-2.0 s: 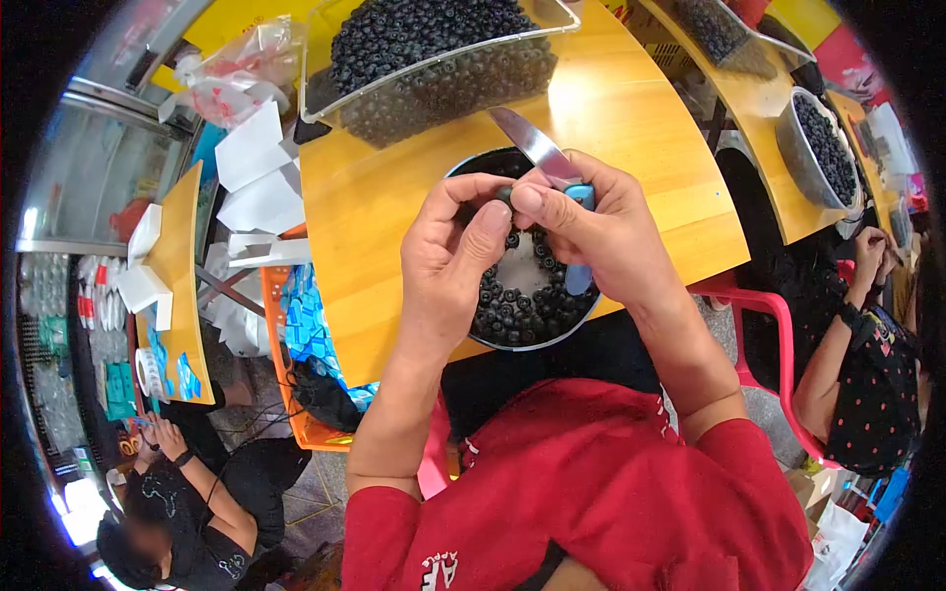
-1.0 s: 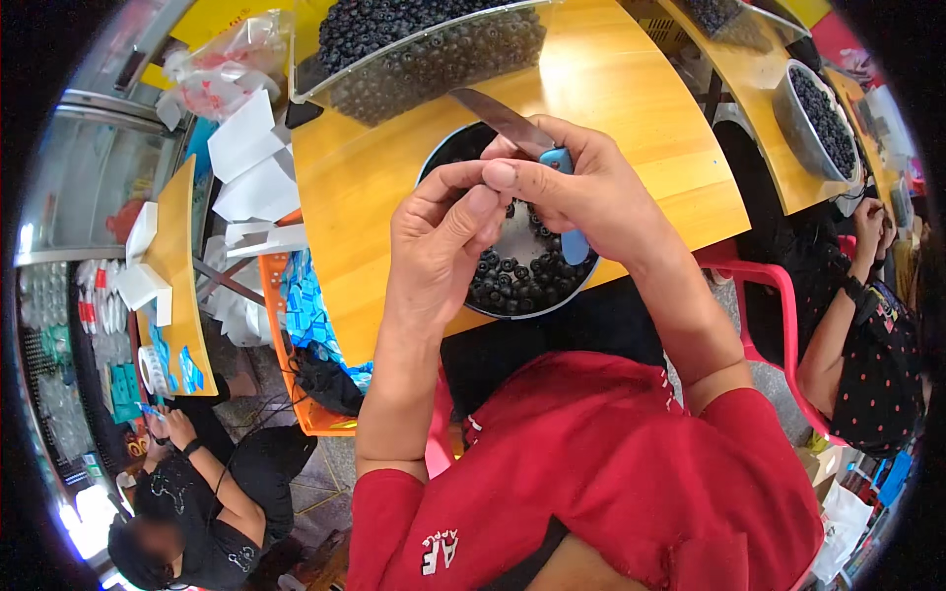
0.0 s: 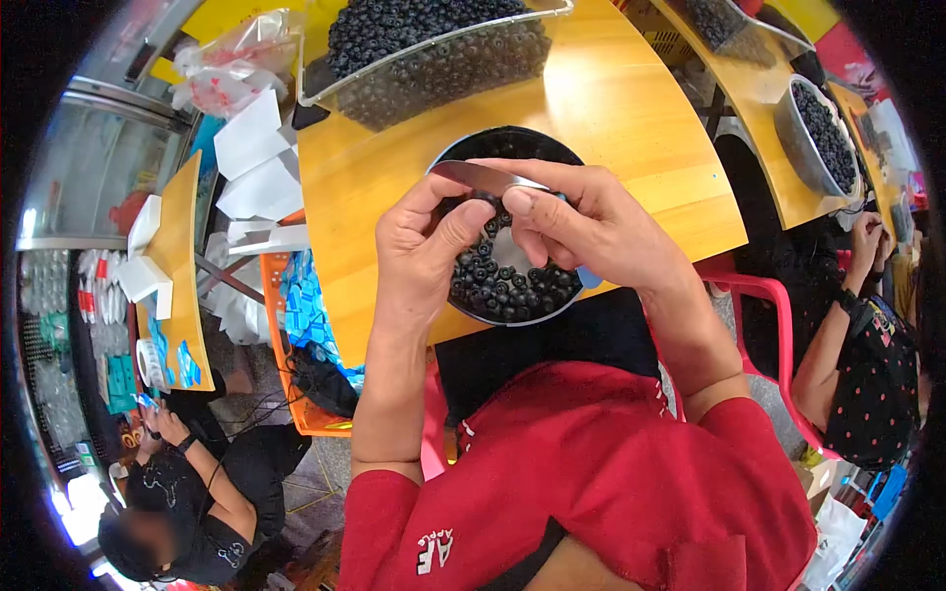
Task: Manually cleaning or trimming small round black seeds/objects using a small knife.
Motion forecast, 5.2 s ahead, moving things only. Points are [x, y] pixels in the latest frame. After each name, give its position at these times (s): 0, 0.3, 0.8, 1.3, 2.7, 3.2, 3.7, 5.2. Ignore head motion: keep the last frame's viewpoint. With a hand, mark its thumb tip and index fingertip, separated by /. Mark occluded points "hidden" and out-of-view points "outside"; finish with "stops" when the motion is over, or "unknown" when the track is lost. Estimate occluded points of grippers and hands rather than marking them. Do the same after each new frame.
small knife with blue handle: [529, 189] [525, 183] [533, 184] [550, 168] [518, 184] [518, 185] [527, 193] [552, 178]
right hand: [516, 190]/[472, 165] [522, 189]/[480, 169] [526, 188]/[481, 165] [519, 177]/[484, 162] [522, 181]/[498, 195] [532, 171]/[483, 179] [534, 176]/[500, 208] [511, 171]/[492, 172]

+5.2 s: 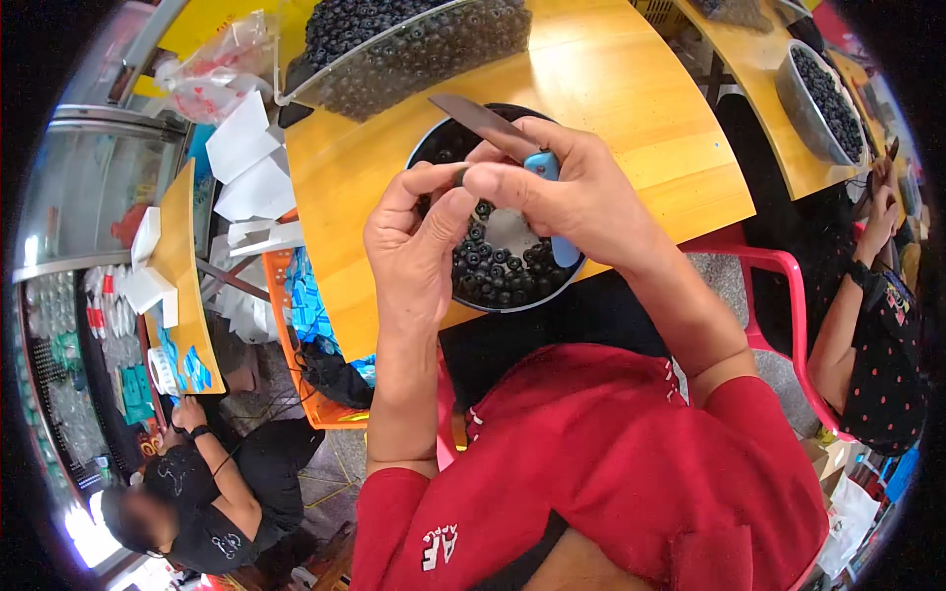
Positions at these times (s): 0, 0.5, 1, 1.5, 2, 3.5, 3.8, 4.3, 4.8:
small knife with blue handle: [534, 155] [525, 164] [590, 118] [589, 137] [559, 149] [547, 149] [536, 141] [510, 166] [511, 165]
small round black seed: hidden hidden hidden hidden [423, 190] [446, 200] [436, 198] stops
left hand: [465, 195]/[461, 171] [453, 205]/[450, 176] [501, 219]/[496, 216] [500, 193]/[498, 168] [490, 183]/[476, 155] [481, 191]/[488, 163] [469, 186]/[480, 162] [470, 187]/[470, 165] [468, 185]/[472, 164]
right hand: [488, 151]/[471, 154] [492, 168]/[476, 180] [566, 115]/[535, 124] [554, 130]/[529, 137] [525, 152]/[499, 146] [502, 169]/[488, 154] [523, 145]/[484, 134] [506, 168]/[468, 139] [510, 171]/[468, 157]

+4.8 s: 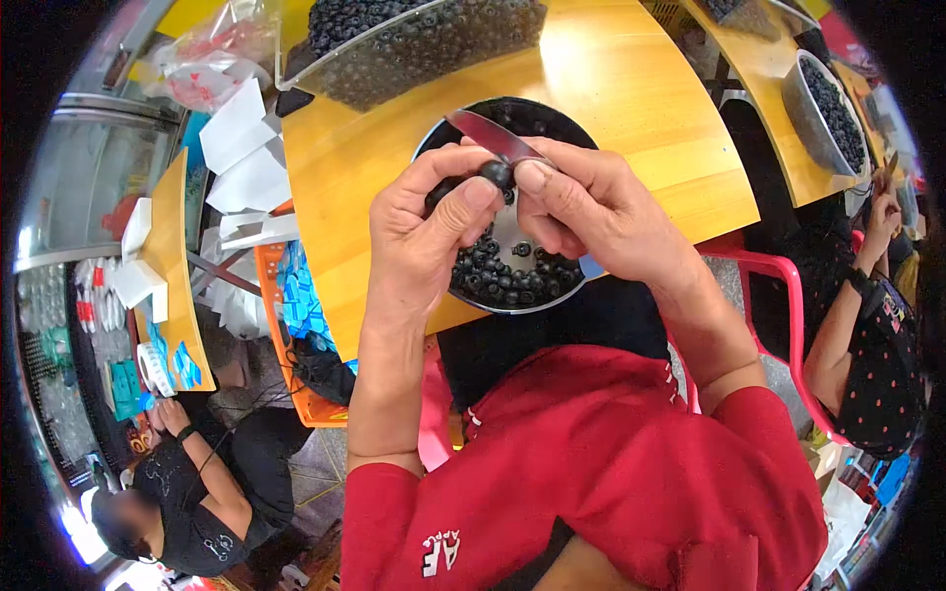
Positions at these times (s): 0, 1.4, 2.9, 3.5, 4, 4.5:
small knife with blue handle: [529, 161] [521, 162] [547, 145] [550, 136] [515, 163] [565, 165]
small round black seed: [440, 194] [429, 196] [476, 166] [487, 165] [441, 177] [499, 194]
left hand: [483, 181]/[486, 159] [468, 185]/[474, 164] [479, 179]/[476, 146] [482, 180]/[469, 155] [432, 193]/[438, 165] [472, 198]/[497, 168]
right hand: [530, 168]/[482, 151] [521, 161]/[475, 172] [503, 146]/[495, 159] [502, 131]/[505, 159] [468, 166]/[472, 183] [528, 176]/[503, 170]

